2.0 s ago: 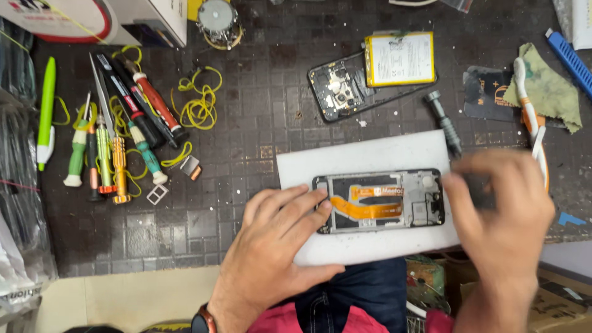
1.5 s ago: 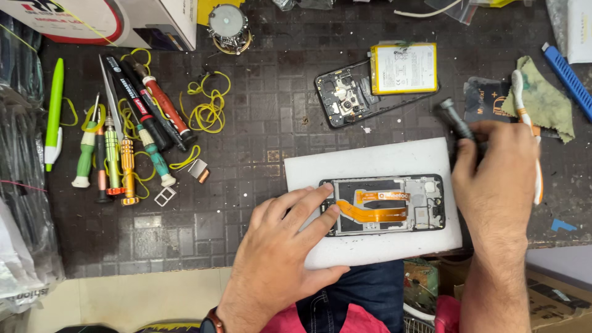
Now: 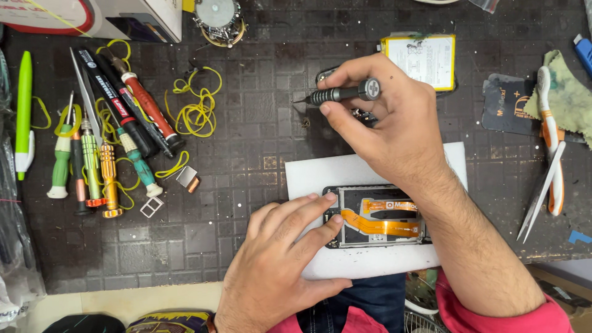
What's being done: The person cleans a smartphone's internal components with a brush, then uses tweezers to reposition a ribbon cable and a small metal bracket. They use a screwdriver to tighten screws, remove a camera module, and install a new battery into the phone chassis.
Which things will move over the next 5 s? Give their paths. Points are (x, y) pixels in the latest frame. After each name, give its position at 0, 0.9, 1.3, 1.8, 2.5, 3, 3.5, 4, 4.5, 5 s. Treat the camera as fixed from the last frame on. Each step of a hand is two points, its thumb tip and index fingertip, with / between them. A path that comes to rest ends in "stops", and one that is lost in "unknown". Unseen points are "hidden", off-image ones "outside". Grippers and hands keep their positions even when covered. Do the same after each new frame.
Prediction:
dark grey precision screwdriver: (338, 94) (442, 63) (424, 212) (426, 246) (398, 207) (394, 203) (372, 221) (353, 212) (365, 208) (361, 210)
left hand: (341, 287)/(337, 224) (345, 290)/(339, 228) (344, 287)/(338, 233) (344, 286)/(338, 235) stops
right hand: (329, 105)/(334, 78) (428, 65)/(485, 6) (399, 214)/(464, 188) (384, 238)/(455, 214) (367, 208)/(441, 182) (360, 206)/(434, 173) (352, 220)/(392, 189) (375, 218)/(367, 193) (377, 226)/(388, 187) (361, 230)/(381, 193)

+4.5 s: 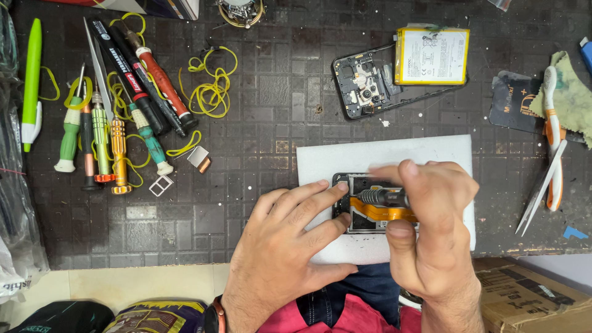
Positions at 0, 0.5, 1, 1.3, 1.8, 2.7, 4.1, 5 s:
dark grey precision screwdriver: (382, 197) (377, 199) (374, 209) (394, 228) (514, 201) (507, 196) (524, 210) (517, 203)
left hand: (347, 272)/(344, 223) (349, 270)/(344, 222) (349, 271)/(344, 222) (351, 271)/(348, 218) (356, 248)/(346, 170) (352, 256)/(327, 182) (358, 252)/(363, 204) (353, 250)/(378, 212)
right hand: (391, 216)/(408, 177) (371, 220)/(401, 182) (383, 219)/(400, 203) (402, 244)/(422, 216) (538, 194)/(549, 164) (534, 184)/(534, 155) (555, 188)/(544, 156) (546, 180)/(535, 152)

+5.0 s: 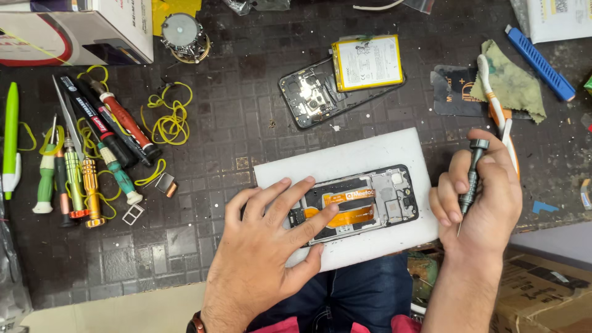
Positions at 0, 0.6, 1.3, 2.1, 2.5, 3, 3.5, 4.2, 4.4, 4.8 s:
dark grey precision screwdriver: (470, 183) (475, 180) (479, 170) (521, 12) outside outside (466, 40) (426, 48) stops
left hand: (318, 249)/(333, 209) (321, 249)/(315, 189) (321, 248)/(317, 188) (328, 246)/(317, 190) (330, 256)/(304, 195) (330, 157)/(317, 149) (343, 125)/(325, 116) (334, 117)/(322, 98) (327, 107)/(317, 73) (326, 112)/(317, 90)
right hand: (488, 157)/(472, 133) (488, 166)/(477, 134) (481, 164)/(474, 142) (462, 18)/outside (513, 6)/(499, 7) (483, 11)/outside (461, 18)/outside (444, 33)/(454, 20) (443, 33)/(449, 26) (445, 30)/(447, 30)

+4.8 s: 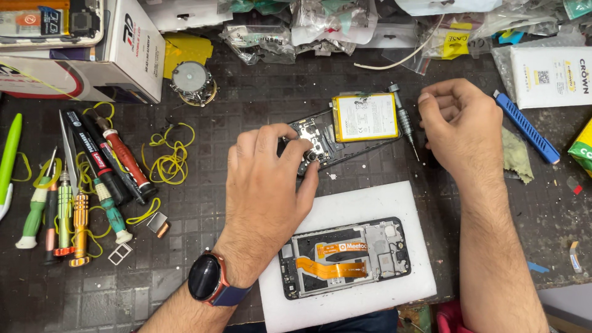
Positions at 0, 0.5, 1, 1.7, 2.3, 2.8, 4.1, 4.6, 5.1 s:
small square camera module: hidden hidden (361, 199) (332, 172) (339, 171) (327, 162) hidden hidden hidden
tiny dark phone part with flex connector: hidden hidden (365, 205) (340, 173) (348, 170) (360, 154) (381, 127) (382, 127) (356, 199)
left hand: (312, 167)/(304, 146) (315, 162)/(312, 155) (349, 196)/(354, 187) (331, 174)/(326, 165) (332, 176)/(328, 168) (320, 165)/(317, 155) (360, 217)/(357, 208) (349, 206)/(347, 199) (354, 210)/(355, 167)
right hand: (425, 97)/(428, 96) (434, 95)/(432, 92) (445, 88)/(441, 90) (345, 191)/(346, 162) (350, 178)/(354, 174) (364, 166)/(374, 165) (380, 135)/(391, 137) (381, 135)/(392, 135) (368, 206)/(367, 197)

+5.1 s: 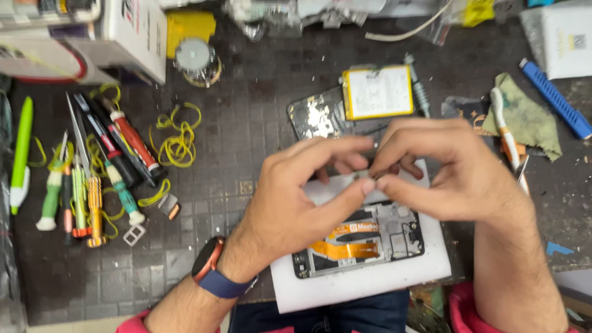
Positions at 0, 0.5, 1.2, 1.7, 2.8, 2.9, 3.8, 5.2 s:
tiny dark phone part with flex connector: (370, 176) (379, 194) (412, 241) (403, 242) (426, 228) (423, 226) (412, 224) (447, 237)
left hand: (369, 187)/(370, 141) (368, 199)/(373, 185) (401, 250)/(421, 230) (393, 251)/(393, 230) (383, 217)/(383, 204) (383, 217)/(383, 204) (383, 228)/(392, 215) (378, 220)/(382, 210)
right hand: (383, 184)/(382, 173) (408, 192)/(423, 168) (408, 265)/(450, 244) (419, 256)/(443, 239) (428, 230)/(439, 220) (425, 229)/(436, 219) (417, 229)/(427, 219) (448, 239)/(456, 230)

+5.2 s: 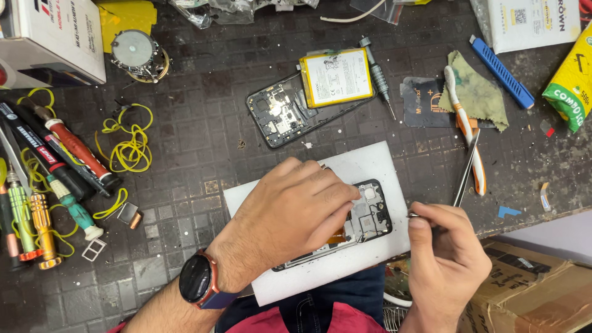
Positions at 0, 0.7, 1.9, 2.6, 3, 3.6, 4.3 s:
tiny dark phone part with flex connector: (413, 216) (387, 217) (384, 214) (384, 212) (385, 214) (383, 210) (384, 209)
left hand: (348, 209)/(351, 198) (347, 211)/(349, 197) (346, 212)/(349, 198) (338, 185)/(338, 175) (330, 175)/(330, 164) (327, 173)/(327, 164) (253, 163)/(272, 130)
right hand: (413, 217)/(420, 208) (390, 220)/(395, 212) (395, 223)/(392, 211) (388, 224)/(391, 210) (390, 221)/(395, 213) (392, 220)/(392, 207) (389, 221)/(392, 207)

